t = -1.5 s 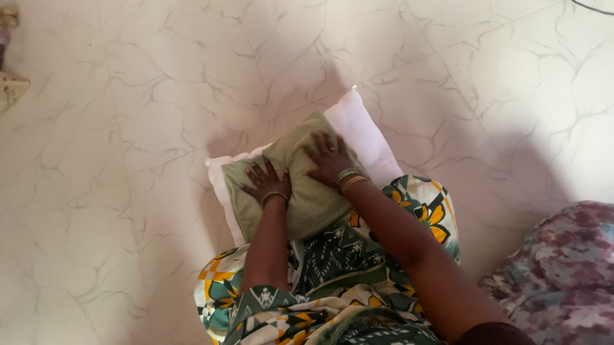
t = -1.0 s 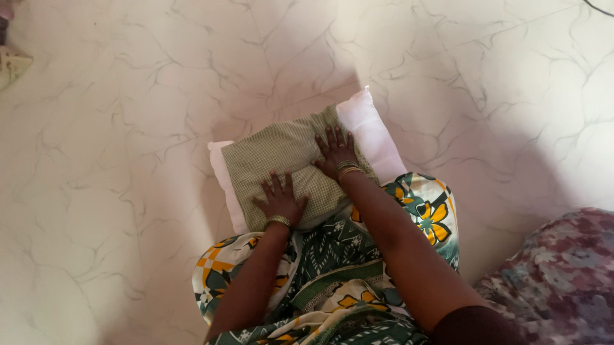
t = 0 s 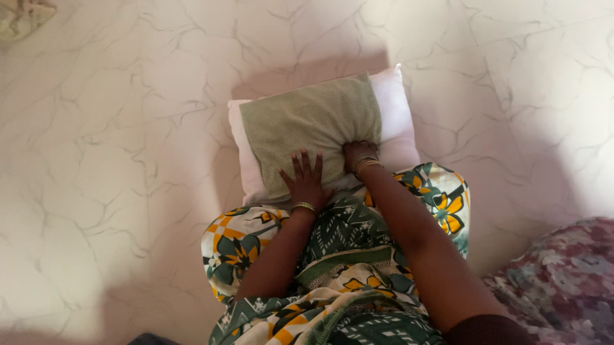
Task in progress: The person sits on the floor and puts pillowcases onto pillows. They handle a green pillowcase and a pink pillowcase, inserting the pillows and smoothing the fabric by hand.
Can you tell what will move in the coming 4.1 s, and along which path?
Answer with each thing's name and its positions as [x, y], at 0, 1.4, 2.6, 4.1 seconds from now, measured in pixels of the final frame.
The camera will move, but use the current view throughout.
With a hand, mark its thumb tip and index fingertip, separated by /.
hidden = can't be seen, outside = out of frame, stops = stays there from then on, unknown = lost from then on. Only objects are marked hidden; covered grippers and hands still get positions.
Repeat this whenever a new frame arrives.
left hand: [336, 188]/[316, 152] [277, 139]/[260, 123] [249, 140]/[240, 138] [256, 187]/[258, 173]
right hand: [345, 170]/[346, 150] [334, 167]/[341, 134] [322, 136]/[334, 114] [386, 154]/[380, 137]

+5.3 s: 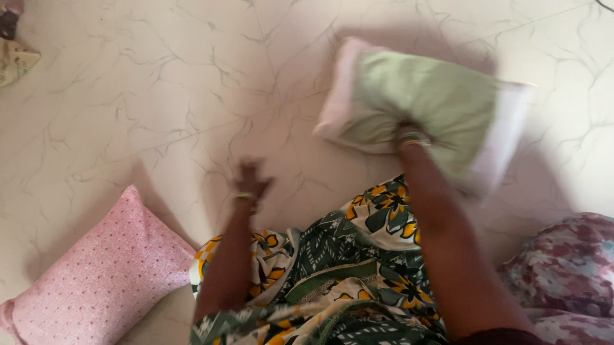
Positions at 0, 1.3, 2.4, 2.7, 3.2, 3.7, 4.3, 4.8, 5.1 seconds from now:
white pillow with green checked pillowcase: [424, 110] [502, 155] stops
pink patterned pillowcase: [101, 276] [233, 169] [308, 146] [310, 149] [314, 145] [317, 149] [316, 158] [320, 164] [323, 164]
plain white pillow: hidden hidden hidden [308, 149] [311, 144] [317, 149] [318, 159] [321, 167] [324, 165]
left hand: [277, 181]/[258, 158] [288, 172]/[284, 174] [244, 181]/[259, 194] [242, 181]/[260, 189] [233, 176]/[251, 174] [249, 177]/[254, 175] [253, 165]/[247, 155] [222, 164]/[237, 153] [244, 166]/[251, 156]
right hand: [394, 131]/[400, 114] [343, 186]/[337, 146] [350, 159]/[342, 142] [357, 149]/[353, 135] [358, 151]/[356, 136] [366, 165]/[355, 149] [370, 176]/[365, 165] [371, 167]/[365, 146] [316, 175]/[314, 147]

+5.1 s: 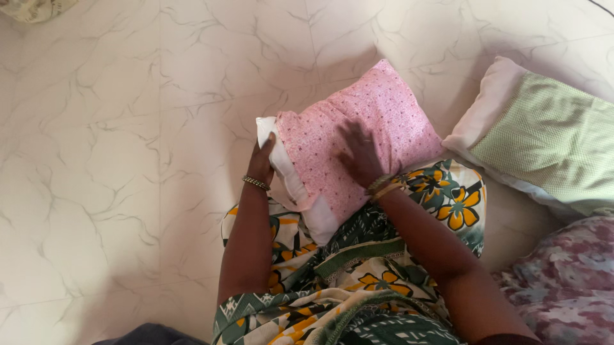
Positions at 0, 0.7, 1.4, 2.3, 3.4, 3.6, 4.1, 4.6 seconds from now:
pink patterned pillowcase: [350, 139] [372, 129] [381, 131] [389, 133] [371, 115] [369, 118] [364, 129] [363, 100]
plain white pillow: [343, 146] [344, 149] [345, 145] [347, 133] [311, 140] [311, 148] [313, 151] [311, 116]
left hand: [266, 134]/[272, 126] [269, 145]/[279, 137] [264, 138]/[245, 137] [309, 163]/[295, 135] [212, 155]/[213, 151] [212, 156]/[207, 151] [260, 141]/[242, 153] [230, 148]/[223, 137]
right hand: [336, 152]/[338, 125] [322, 113]/[324, 110] [365, 133]/[366, 113] [353, 144]/[347, 129] [372, 163]/[372, 161] [368, 171]/[367, 166] [395, 121]/[406, 114] [425, 116]/[420, 118]

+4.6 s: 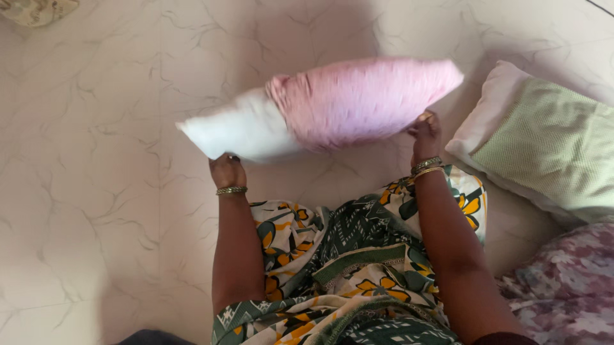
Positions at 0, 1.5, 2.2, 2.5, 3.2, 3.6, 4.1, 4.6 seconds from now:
pink patterned pillowcase: [360, 101] [356, 107] [382, 116] [424, 106] [361, 110] [350, 125] [350, 125] [357, 126]
plain white pillow: [307, 117] [303, 112] [277, 151] [278, 152] [318, 139] [325, 138] [332, 141] [334, 139]
left hand: [225, 149]/[219, 138] [278, 141]/[279, 140] [221, 162]/[213, 168] [234, 176]/[219, 169] [287, 183]/[290, 191] [270, 162]/[273, 167] [272, 164]/[264, 160] [329, 171]/[320, 154]
right hand: [422, 118]/[416, 120] [302, 145]/[315, 128] [410, 133]/[412, 135] [476, 104]/[466, 102] [355, 138]/[358, 128] [405, 129]/[409, 124] [398, 136]/[412, 125] [399, 122]/[417, 104]

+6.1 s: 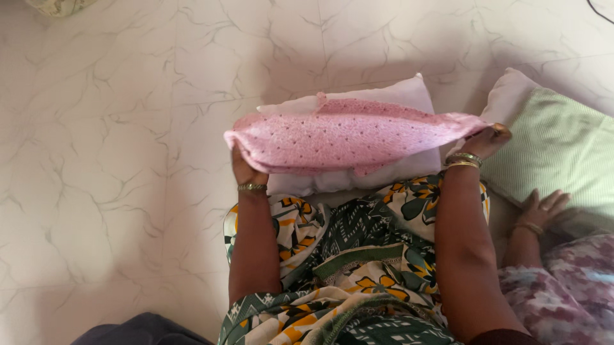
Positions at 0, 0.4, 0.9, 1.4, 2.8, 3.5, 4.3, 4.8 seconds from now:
pink patterned pillowcase: [345, 137] [347, 138] [349, 137] [346, 148] [337, 132] [375, 117] [370, 152] [349, 123]
left hand: [232, 143]/[244, 131] [248, 153]/[232, 153] [262, 166]/[252, 160] [194, 175]/[188, 170] [203, 170]/[199, 165] [198, 143]/[199, 137] [118, 153]/[131, 168] [210, 90]/[200, 80]
right hand: [495, 122]/[500, 121] [472, 119]/[475, 120] [470, 119]/[475, 118] [505, 129]/[507, 118] [381, 151]/[377, 144] [545, 62]/[539, 66] [603, 87]/[593, 93] [486, 50]/[490, 40]

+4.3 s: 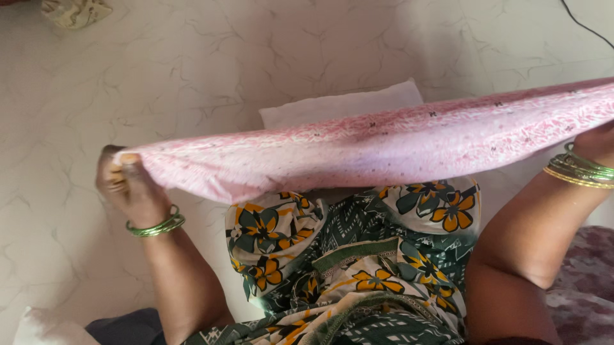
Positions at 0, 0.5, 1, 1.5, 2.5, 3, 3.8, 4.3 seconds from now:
pink patterned pillowcase: [369, 149] [350, 125] [346, 132] [351, 131] stops
left hand: [132, 147]/[143, 162] [217, 93]/[208, 84] [252, 172]/[247, 169] [274, 142]/[270, 137] [266, 136]/[264, 140] [267, 140]/[272, 147] [270, 154]/[275, 159] [275, 154]/[273, 157]
right hand: [591, 83]/[583, 89] [480, 52]/[483, 44] [432, 128]/[437, 127] [433, 130]/[438, 129] [435, 131]/[439, 128] [434, 130]/[438, 128] [430, 131]/[434, 129] [428, 130]/[434, 128]

